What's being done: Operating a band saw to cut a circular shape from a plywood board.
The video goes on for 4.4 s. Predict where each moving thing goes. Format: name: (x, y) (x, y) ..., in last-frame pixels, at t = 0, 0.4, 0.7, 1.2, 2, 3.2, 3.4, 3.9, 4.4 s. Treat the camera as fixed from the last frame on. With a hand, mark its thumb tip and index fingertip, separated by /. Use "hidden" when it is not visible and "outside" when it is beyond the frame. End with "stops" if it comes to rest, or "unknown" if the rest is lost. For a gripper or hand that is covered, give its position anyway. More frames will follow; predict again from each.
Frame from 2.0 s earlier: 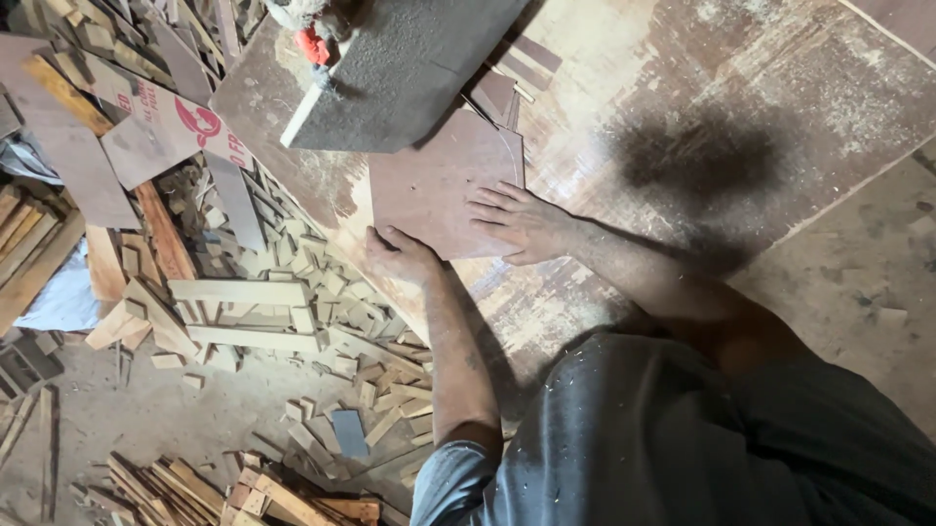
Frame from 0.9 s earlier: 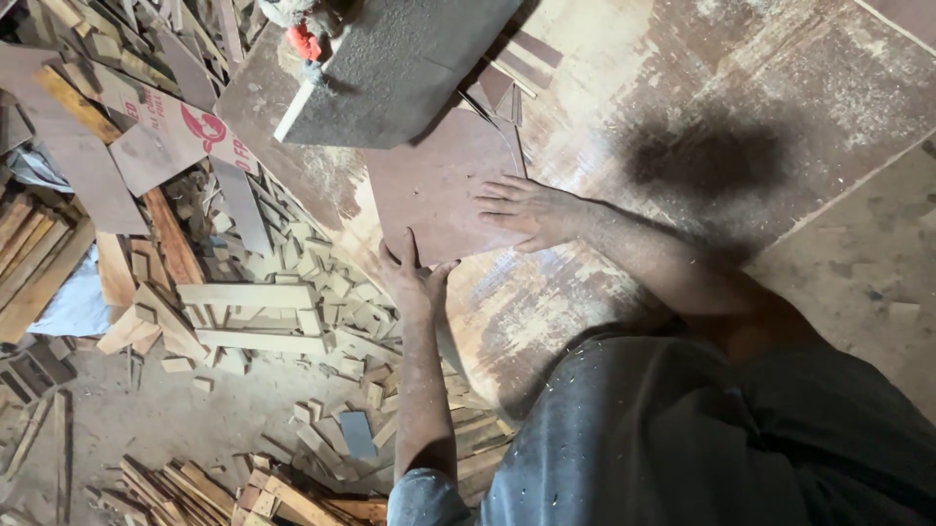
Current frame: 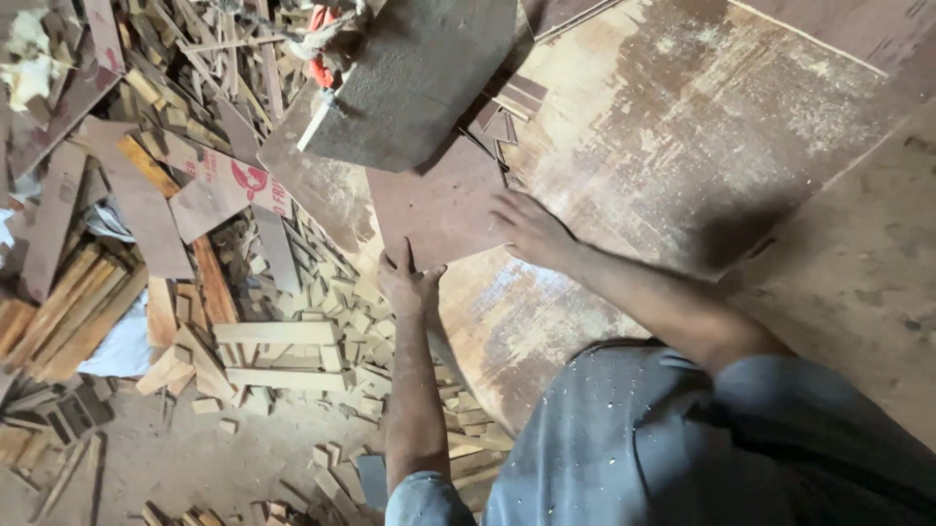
left hand: (445, 271)/(403, 238) (453, 286)/(417, 255) (455, 285)/(419, 253) (452, 279)/(414, 249) (460, 279)/(421, 252) (466, 279)/(426, 257) (465, 276)/(425, 254) (470, 283)/(430, 263) (473, 280)/(432, 260)
right hand: (510, 256)/(489, 222) (528, 262)/(530, 224) (528, 251)/(528, 222) (524, 243)/(525, 212) (529, 238)/(528, 207) (531, 232)/(530, 201) (528, 227)/(527, 196) (536, 234)/(532, 205) (533, 224)/(526, 195)

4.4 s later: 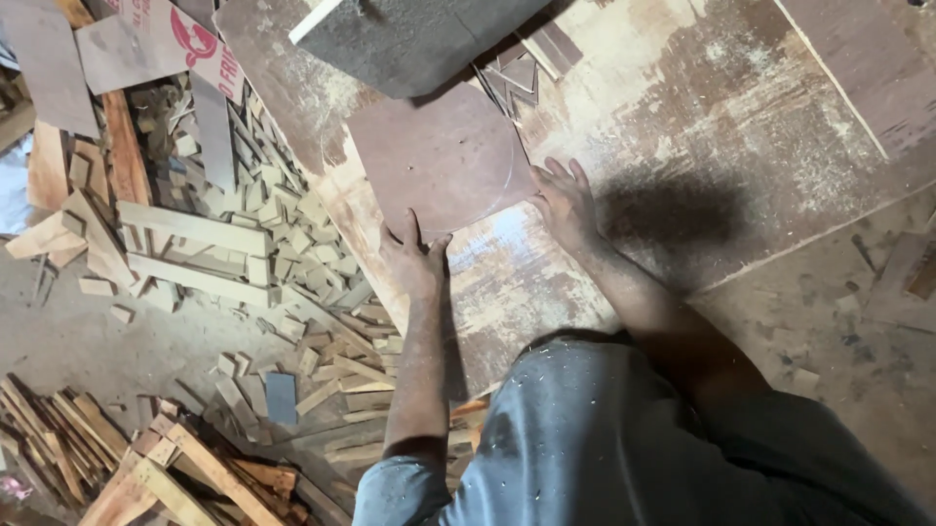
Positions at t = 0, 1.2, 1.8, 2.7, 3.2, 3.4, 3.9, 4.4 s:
brown plywood board with a marked circle: (437, 158) (441, 161) (441, 164) (436, 157) (448, 180) (449, 180) (441, 169) (433, 161)
left hand: (450, 243)/(411, 211) (464, 241)/(419, 216) (464, 242)/(420, 220) (468, 234)/(422, 215) (477, 257)/(432, 239) (477, 257)/(432, 238) (471, 248)/(426, 227) (463, 240)/(417, 219)
right hand: (528, 202)/(531, 169) (538, 187)/(536, 157) (537, 186)/(535, 156) (534, 173)/(532, 141) (546, 209)/(549, 169) (544, 209)/(549, 169) (539, 196)/(542, 159) (536, 189)/(535, 152)

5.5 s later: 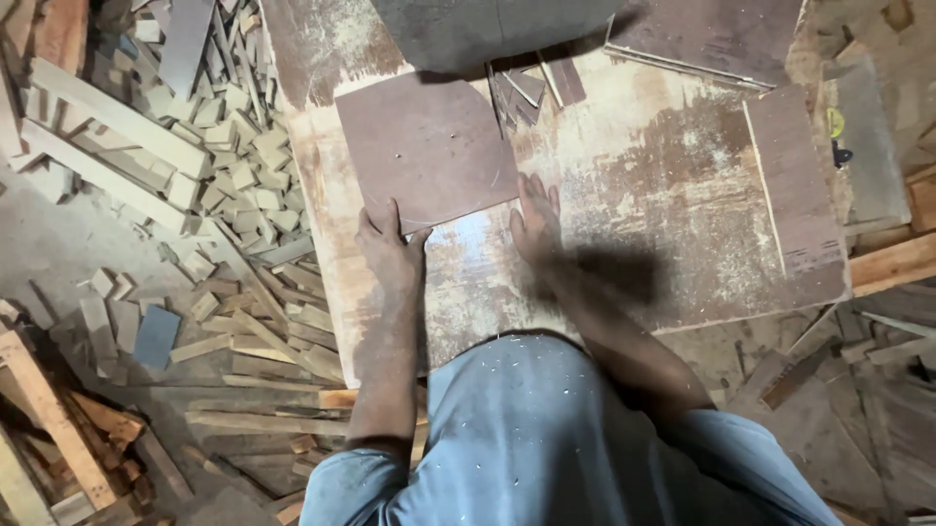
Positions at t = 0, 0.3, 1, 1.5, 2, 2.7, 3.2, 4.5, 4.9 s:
brown plywood board with a marked circle: (426, 149) (425, 149) (424, 145) (420, 137) (418, 124) (416, 123) (422, 127) (424, 138) (422, 137)
left hand: (429, 233)/(392, 199) (426, 234)/(389, 200) (425, 231)/(388, 196) (425, 226)/(387, 192) (424, 211)/(386, 176) (422, 212)/(384, 178) (422, 218)/(377, 166) (431, 225)/(386, 180) (437, 223)/(390, 180)
right hand: (515, 209)/(523, 173) (512, 213)/(523, 175) (512, 213)/(523, 174) (509, 204)/(520, 167) (508, 190)/(520, 152) (506, 192)/(519, 152) (510, 188)/(523, 153) (517, 181)/(522, 149) (519, 174)/(524, 143)

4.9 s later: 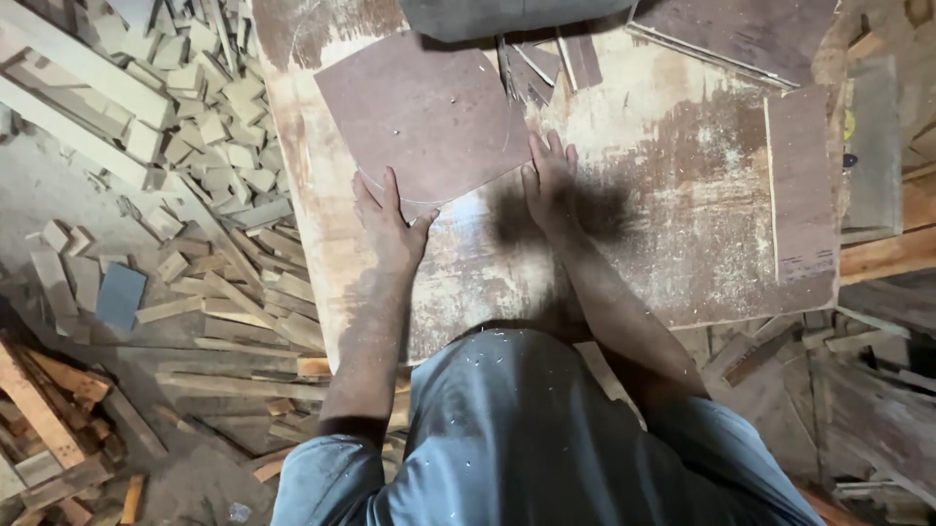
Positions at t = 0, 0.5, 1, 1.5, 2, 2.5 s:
brown plywood board with a marked circle: (424, 121) (421, 108) (425, 123) (421, 103) (416, 82) (411, 70)
left hand: (437, 217)/(388, 169) (438, 206)/(388, 160) (446, 216)/(393, 174) (438, 202)/(390, 158) (435, 181)/(385, 136) (423, 168)/(377, 126)
right hand: (528, 168)/(535, 134) (530, 151)/(533, 117) (517, 189)/(528, 151) (433, 239)/(444, 185) (422, 217)/(439, 162) (413, 194)/(432, 150)

